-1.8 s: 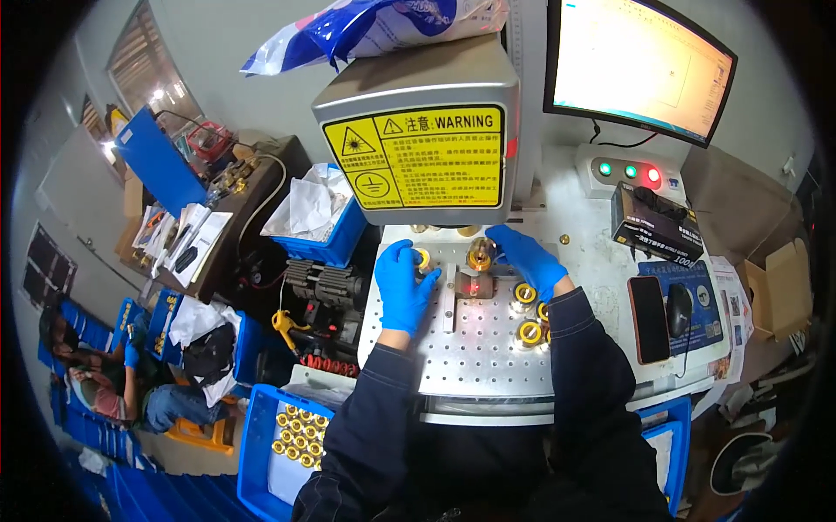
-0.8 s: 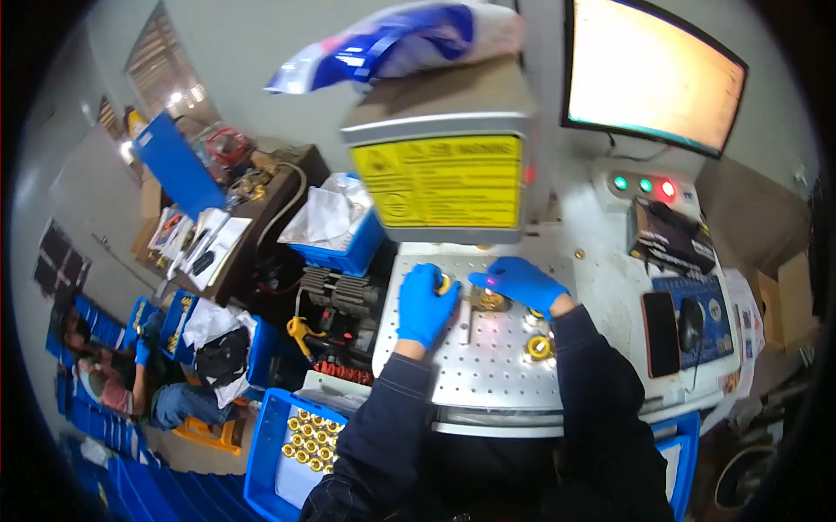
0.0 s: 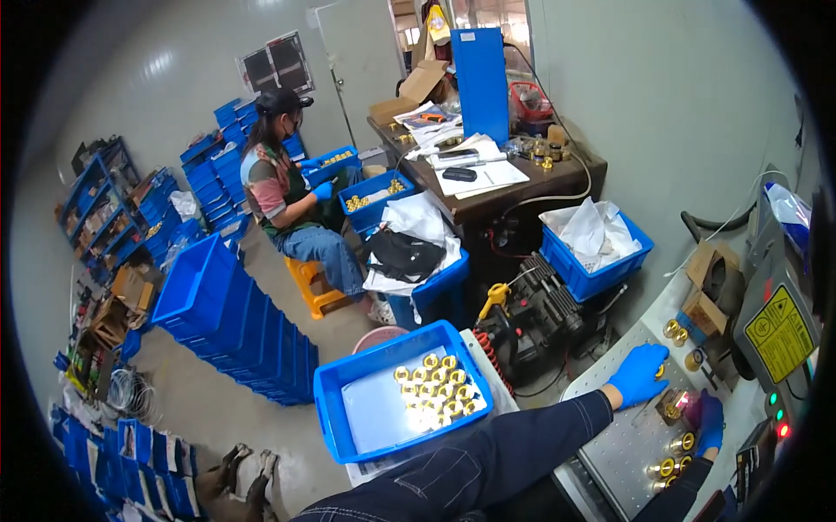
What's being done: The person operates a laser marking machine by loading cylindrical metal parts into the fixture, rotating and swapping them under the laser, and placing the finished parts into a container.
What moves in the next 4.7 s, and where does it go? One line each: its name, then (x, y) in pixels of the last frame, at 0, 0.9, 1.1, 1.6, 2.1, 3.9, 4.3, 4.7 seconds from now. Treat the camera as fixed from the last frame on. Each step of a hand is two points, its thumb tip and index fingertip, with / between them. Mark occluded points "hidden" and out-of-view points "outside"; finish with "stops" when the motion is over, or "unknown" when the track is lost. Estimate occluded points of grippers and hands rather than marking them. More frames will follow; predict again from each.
cylindrical brass fitting: (679, 403) (679, 403) (679, 403) (679, 403) (679, 403) (665, 369) (658, 364) (658, 367)
cylindrical brass fitting: hidden hidden hidden hidden (670, 489) (682, 397) (673, 402) (678, 403)
right hand: (707, 392)/(700, 407) (702, 400)/(699, 406) (705, 399)/(702, 404) (673, 481)/(683, 480) (657, 493)/(671, 491) (689, 381)/(680, 385) (680, 386)/(672, 389) (695, 394)/(693, 397)

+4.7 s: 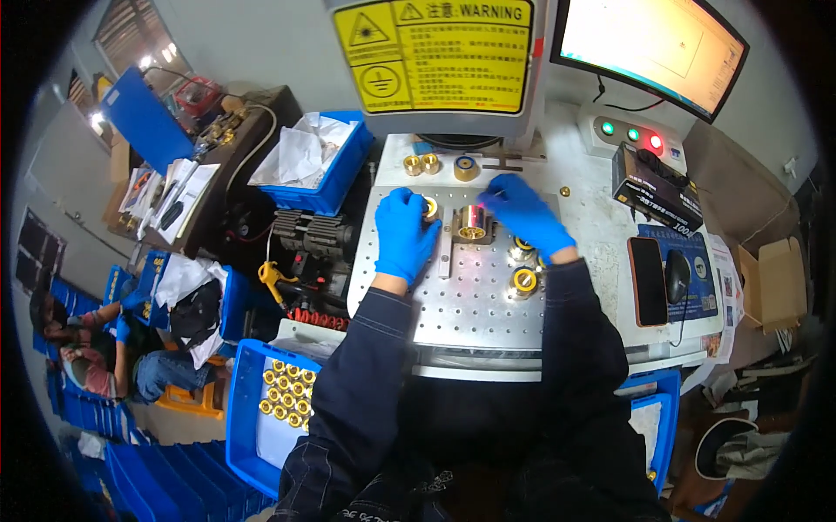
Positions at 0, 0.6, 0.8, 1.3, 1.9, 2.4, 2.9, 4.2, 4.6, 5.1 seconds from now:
cylindrical brass fitting: hidden (395, 208) (391, 207) (213, 326) (230, 353) (242, 370) (259, 378) (268, 379) stops
cylindrical brass fitting: (427, 207) (424, 198) (429, 202) (235, 325) (265, 353) (265, 362) stops
left hand: (436, 222)/(424, 206) (430, 212)/(427, 205) (432, 211)/(426, 209) (253, 332)/(237, 324) (268, 362)/(266, 351) (260, 367)/(255, 365) (273, 380)/(271, 373) (378, 303)/(346, 244) (368, 328)/(354, 232) (328, 345)/(317, 276)
right hand: (488, 196)/(492, 199) (601, 245)/(594, 247) (596, 243)/(590, 245) (598, 244)/(593, 245) (600, 246)/(595, 248) (600, 246)/(596, 248) (598, 247)/(594, 250) (393, 417)/(396, 413) (436, 419)/(446, 430) (438, 416)/(432, 412)

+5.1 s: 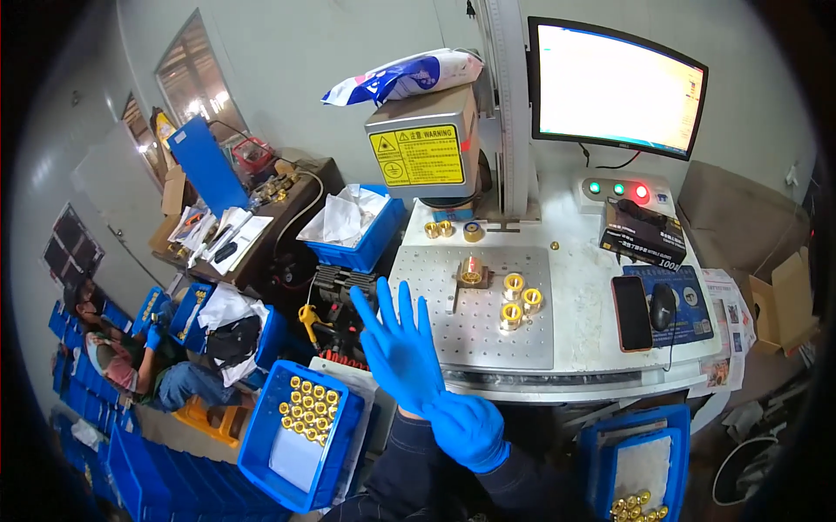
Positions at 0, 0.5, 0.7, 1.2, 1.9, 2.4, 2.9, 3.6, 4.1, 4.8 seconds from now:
cylindrical brass fitting: (472, 269) (472, 269) (472, 269) (472, 269) (472, 269) (475, 273) (428, 258) (434, 269) stops
cylindrical brass fitting: (532, 299) (532, 299) (532, 299) (531, 300) (529, 302) (513, 284) (484, 256) (476, 275) stops
left hand: (358, 332)/(357, 292) (363, 356)/(374, 293) (436, 356)/(416, 306) (516, 398)/(523, 381) (507, 381)/(506, 350) (476, 283)/(470, 260) (443, 268)/(427, 256) (430, 257)/(423, 259) (429, 260)/(431, 262) (429, 263)/(432, 262)
right hand: (436, 413)/(430, 403) (438, 413)/(442, 410) (460, 382)/(458, 359) (532, 280)/(522, 254) (524, 310)/(527, 297) (514, 282)/(515, 271) (490, 240)/(481, 240) (479, 259)/(472, 266) (519, 277)/(527, 280) (504, 290)/(516, 284)

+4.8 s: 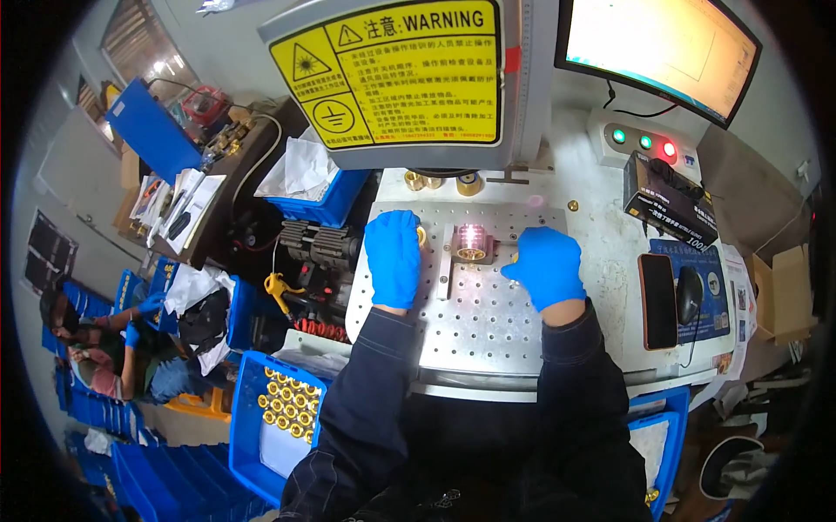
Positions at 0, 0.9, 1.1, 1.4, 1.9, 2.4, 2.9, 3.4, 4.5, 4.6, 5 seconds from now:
cylindrical brass fitting: (419, 235) (422, 234) (414, 233) (415, 234) (417, 236) (396, 237) (389, 240) hidden hidden hidden hidden
cylindrical brass fitting: (472, 243) (472, 243) (472, 243) (472, 243) (472, 243) (472, 243) (473, 240) (421, 220) (418, 231) stops
cylindrical brass fitting: (515, 258) (519, 209) (518, 211) (522, 192) (517, 200) (511, 202) (507, 204) (480, 230) (474, 241) stops
right hand: (509, 259)/(524, 251) (517, 208)/(517, 181) (511, 216)/(513, 183) (534, 188)/(521, 172) (531, 191)/(518, 181) (518, 199)/(514, 181) (514, 207)/(511, 179) (499, 217)/(485, 210) (507, 206)/(492, 211) (508, 205)/(493, 210) (551, 296)/(563, 290)

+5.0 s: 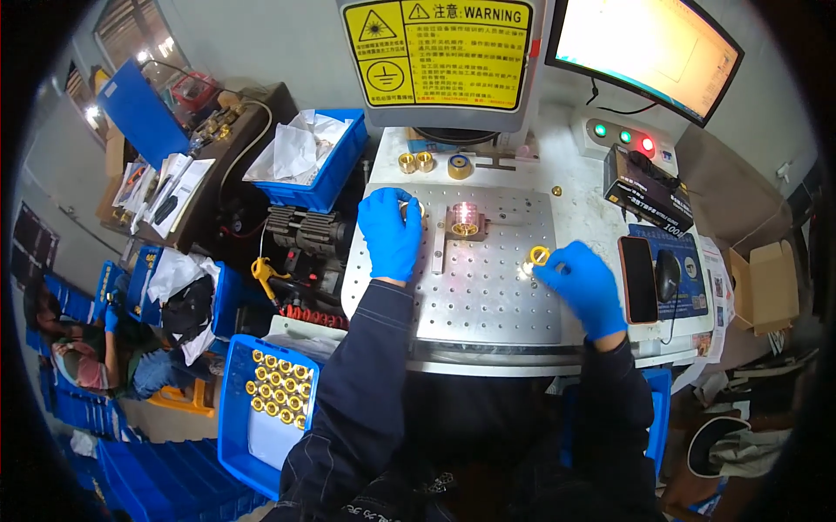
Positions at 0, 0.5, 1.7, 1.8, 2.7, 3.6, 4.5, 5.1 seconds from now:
cylindrical brass fitting: (465, 219) (465, 219) (465, 219) (465, 219) (465, 219) (417, 228) (431, 233) (445, 228)
cylindrical brass fitting: (537, 257) (537, 258) (512, 195) (514, 195) (511, 195) (476, 211) (458, 231) (458, 231)
left hand: (414, 203)/(406, 199) (419, 202)/(411, 199) (419, 204)/(411, 201) (419, 204)/(411, 200) (426, 203)/(416, 195) (431, 249)/(417, 228) (441, 233)/(431, 208) (452, 233)/(444, 208)
right hand: (541, 272)/(551, 266) (525, 266)/(539, 251) (515, 183)/(508, 168) (515, 184)/(507, 168) (512, 188)/(504, 170) (474, 194)/(473, 198) (526, 186)/(517, 189) (533, 183)/(526, 189)

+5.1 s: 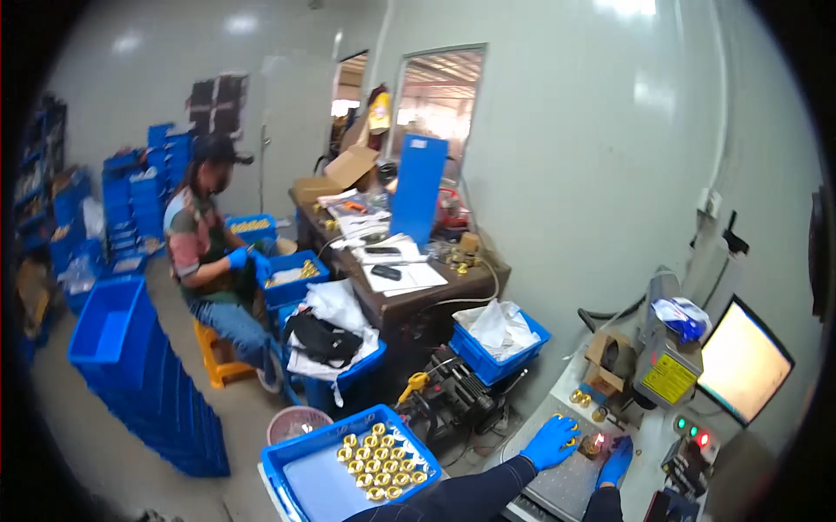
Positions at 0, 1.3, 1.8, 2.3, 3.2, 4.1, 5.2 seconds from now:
left hand: (574, 447)/(579, 431) (570, 444)/(576, 427) (572, 443)/(577, 423) (550, 428)/(554, 413) (570, 449)/(575, 429) (573, 447)/(576, 428) (587, 451)/(590, 433)

